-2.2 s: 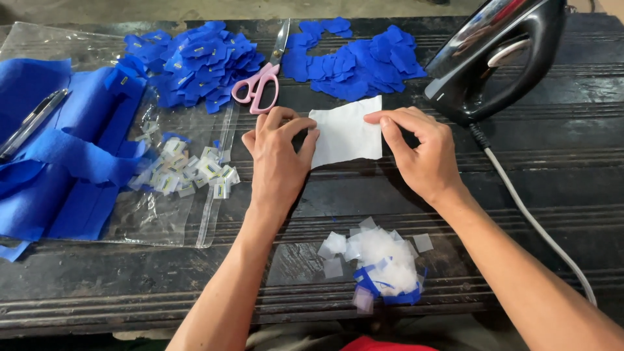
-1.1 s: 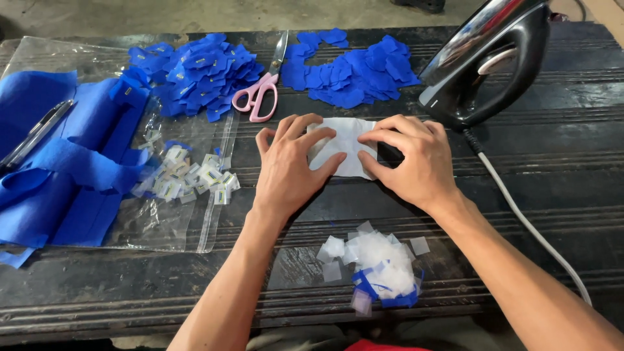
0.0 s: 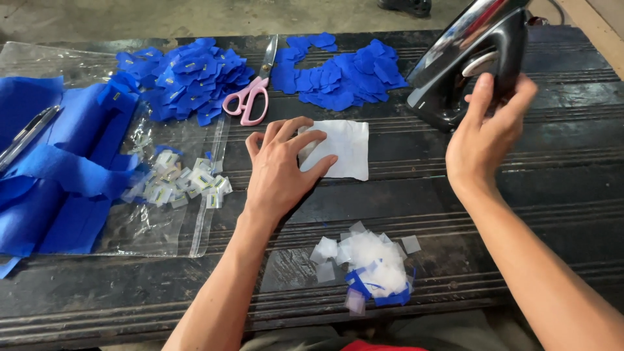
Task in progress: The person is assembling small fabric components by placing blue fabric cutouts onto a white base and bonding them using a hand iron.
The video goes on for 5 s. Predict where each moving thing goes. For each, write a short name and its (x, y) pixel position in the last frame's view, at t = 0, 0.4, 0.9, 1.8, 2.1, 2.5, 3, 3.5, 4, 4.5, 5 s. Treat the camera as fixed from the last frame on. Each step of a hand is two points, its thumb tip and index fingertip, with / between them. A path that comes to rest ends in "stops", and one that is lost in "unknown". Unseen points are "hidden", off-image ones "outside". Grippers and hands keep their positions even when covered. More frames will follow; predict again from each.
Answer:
black clothes iron: (468, 61) (467, 56) (419, 68) (427, 144) (428, 149) (424, 149) (421, 152) (424, 155) (422, 152) (418, 153) (446, 85)
right hand: (492, 80)/(501, 80) (495, 59)/(499, 63) (440, 45)/(453, 50) (402, 121)/(438, 121) (404, 133)/(438, 121) (401, 136)/(431, 127) (397, 140)/(425, 126) (399, 143)/(425, 135) (399, 140)/(427, 113) (396, 143)/(423, 115) (456, 63)/(463, 65)

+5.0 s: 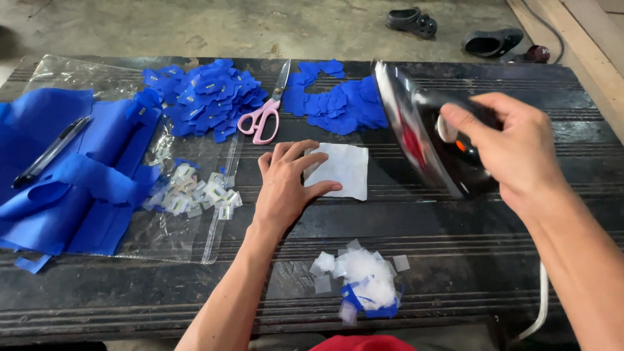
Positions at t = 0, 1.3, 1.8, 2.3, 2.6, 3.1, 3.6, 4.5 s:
white pressing sheet: (336, 171) (336, 171) (338, 165) (335, 159) (332, 155) (313, 147) (299, 139) (290, 138)
black clothes iron: (436, 131) (463, 103) stops
left hand: (340, 187)/(327, 162) (344, 180)/(332, 159) (343, 185)/(337, 171) (333, 175)/(331, 178) (327, 166)/(326, 169) (317, 158)/(311, 165) (313, 151)/(300, 151) (332, 180)/(329, 160)
right hand: (446, 111)/(453, 112) (479, 108)/(488, 123) (374, 168)/(377, 161) (360, 179)/(354, 178) (358, 179)/(347, 175) (356, 183)/(345, 177) (355, 182)/(344, 175) (340, 168)/(340, 161)

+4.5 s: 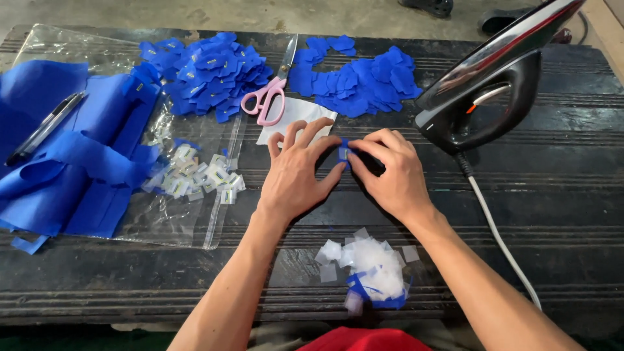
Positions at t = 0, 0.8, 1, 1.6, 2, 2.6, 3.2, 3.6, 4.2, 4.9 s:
blue fabric cutout: (344, 153) (345, 155) (345, 155) (346, 158) (346, 160) (345, 153) (342, 154) (343, 156) (342, 162) (308, 124)
clear backing film square: (344, 153) (344, 155) (345, 155) (364, 160) (353, 232) stops
left hand: (341, 166)/(338, 145) (339, 167)/(340, 148) (339, 168)/(339, 148) (340, 168)/(339, 149) (336, 166)/(338, 152) (338, 168)/(342, 149) (342, 169)/(334, 121) (343, 169)/(335, 120) (340, 170)/(329, 118) (310, 129)/(303, 122)
right hand: (349, 153)/(350, 146) (345, 157)/(349, 148) (345, 158)/(349, 148) (367, 158)/(369, 160) (359, 230)/(360, 224) (344, 159)/(347, 135) (336, 156)/(346, 130) (343, 150)/(349, 126) (344, 153)/(347, 141) (354, 147)/(351, 139)

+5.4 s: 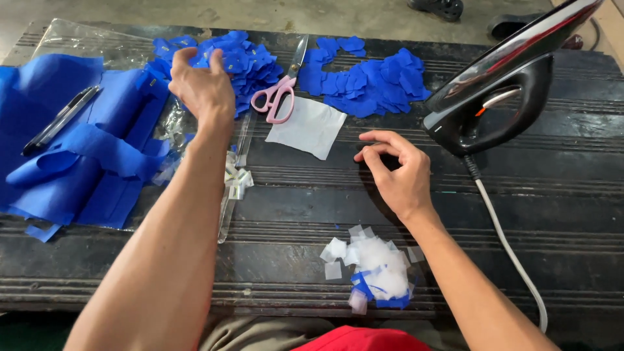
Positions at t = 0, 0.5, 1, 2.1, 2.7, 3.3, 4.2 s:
blue fabric cutout: hidden hidden (367, 103) (350, 149) (353, 155) stops
left hand: (215, 52)/(197, 52) (256, 81)/(259, 71) (325, 138)/(327, 137) (323, 138)/(327, 140) (314, 144)/(323, 135) (306, 150)/(321, 139) (278, 153)/(279, 143)
right hand: (366, 148)/(359, 141) (364, 149)/(357, 145) (345, 136)/(352, 107) (360, 155)/(352, 147) (368, 160)/(358, 157) stops

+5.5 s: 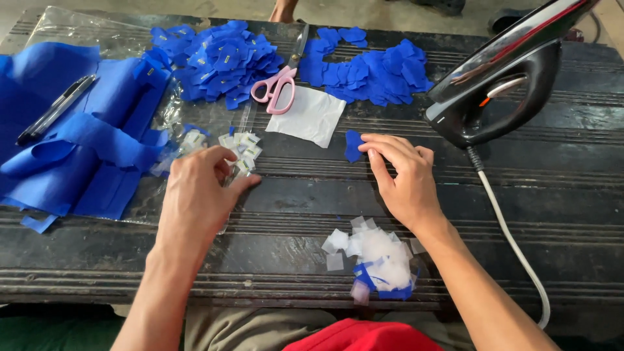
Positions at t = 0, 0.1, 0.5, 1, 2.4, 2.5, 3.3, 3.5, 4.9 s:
small transfer label: hidden hidden hidden hidden (340, 125) (348, 130) (354, 147) (354, 148) (355, 144)
left hand: (255, 182)/(235, 165) (251, 186)/(236, 169) (241, 178)/(244, 170) (252, 188)/(239, 161) (339, 129)/(318, 84) (344, 135)/(323, 86) (351, 140)/(341, 99) (353, 141)/(342, 99) (352, 156)/(349, 104)
right hand: (370, 150)/(359, 150) (371, 150)/(359, 150) (370, 151)/(359, 151) (369, 150)/(359, 150) (367, 155)/(358, 153) (367, 153)/(358, 150) (360, 145)/(359, 132) stops

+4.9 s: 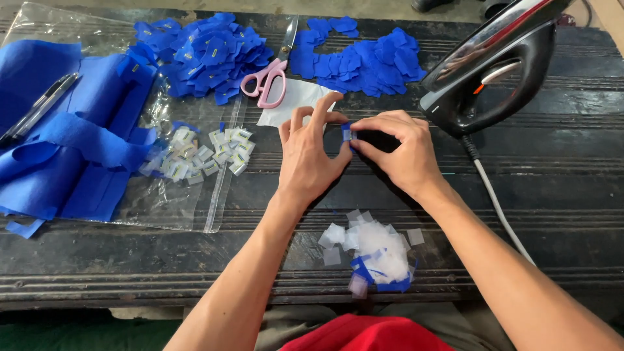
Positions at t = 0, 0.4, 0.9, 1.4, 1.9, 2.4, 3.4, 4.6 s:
white pressing sheet: (297, 102) (297, 102) (297, 102) (297, 102) (297, 102) (297, 102) (305, 106) (348, 132)
left hand: (346, 149)/(341, 95) (341, 152)/(346, 94) (343, 152)/(346, 93) (343, 152)/(343, 93) (343, 152)/(342, 92) (343, 152)/(341, 92) (320, 133)/(304, 100) (331, 130)/(322, 122)
right hand: (354, 141)/(354, 128) (354, 141)/(356, 127) (353, 142)/(356, 127) (353, 141)/(357, 125) (353, 142)/(356, 126) (354, 141)/(356, 124) (365, 121)/(362, 116) (367, 118)/(360, 115)

